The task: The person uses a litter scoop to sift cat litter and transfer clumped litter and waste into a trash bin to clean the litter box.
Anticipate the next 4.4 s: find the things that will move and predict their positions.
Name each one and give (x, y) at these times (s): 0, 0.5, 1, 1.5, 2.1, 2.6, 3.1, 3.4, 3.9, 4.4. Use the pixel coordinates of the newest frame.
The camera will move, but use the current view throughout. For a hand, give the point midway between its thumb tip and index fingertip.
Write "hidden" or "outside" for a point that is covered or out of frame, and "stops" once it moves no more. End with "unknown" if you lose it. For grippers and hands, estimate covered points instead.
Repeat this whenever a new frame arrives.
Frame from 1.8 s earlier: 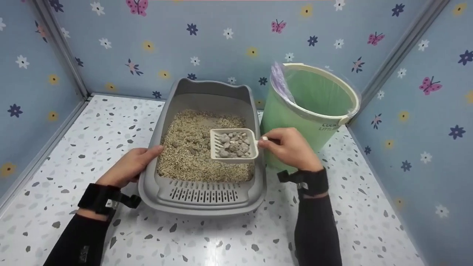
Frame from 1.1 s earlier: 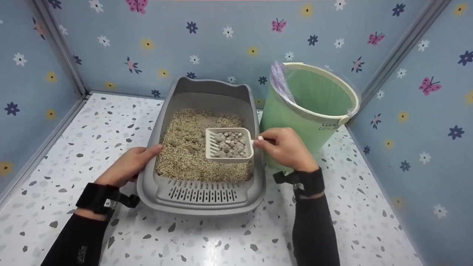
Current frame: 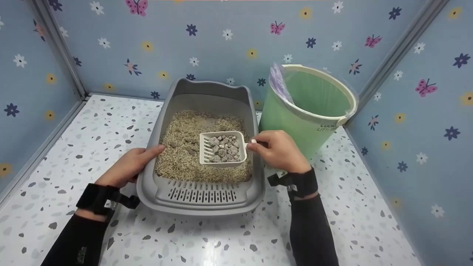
white slotted litter scoop: (224, 148) (227, 141) (263, 105) (297, 77) (312, 80) (306, 81) (302, 78) (301, 76) (307, 68) (264, 86)
right hand: (243, 145) (251, 142) (290, 114) (322, 92) (326, 94) (320, 91) (332, 82) (333, 76) (329, 76) (284, 91)

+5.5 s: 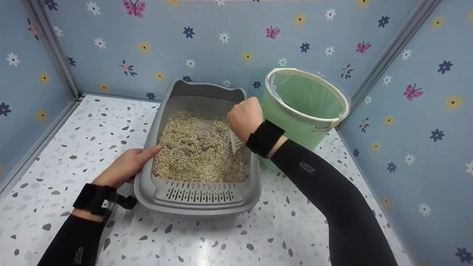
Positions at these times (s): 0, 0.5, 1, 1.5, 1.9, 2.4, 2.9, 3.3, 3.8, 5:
white slotted litter scoop: (236, 140) (240, 146) (238, 146) (230, 144) (220, 143) (210, 146) (199, 147) (193, 148) (186, 150) (183, 149)
right hand: (236, 116) (234, 117) (231, 118) (231, 119) (227, 123) (220, 130) (210, 137) (204, 138) (197, 144) (196, 143)

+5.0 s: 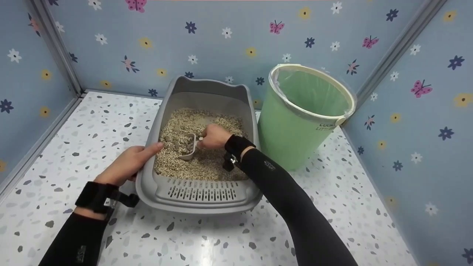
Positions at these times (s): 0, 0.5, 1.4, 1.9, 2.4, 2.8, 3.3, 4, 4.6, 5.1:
white slotted litter scoop: (185, 146) (182, 145) (178, 142) (178, 138) (178, 138) (180, 136) (182, 131) (194, 121) (202, 120) (212, 130)
right hand: (198, 141) (198, 140) (198, 138) (196, 138) (197, 136) (198, 134) (203, 131) (214, 126) (225, 127) (235, 138)

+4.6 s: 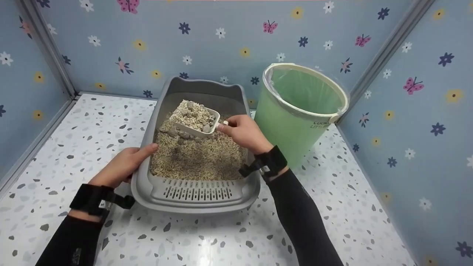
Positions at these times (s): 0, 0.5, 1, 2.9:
white slotted litter scoop: (197, 120) (207, 130) (211, 132) hidden
right hand: (219, 127) (230, 138) (233, 139) unknown

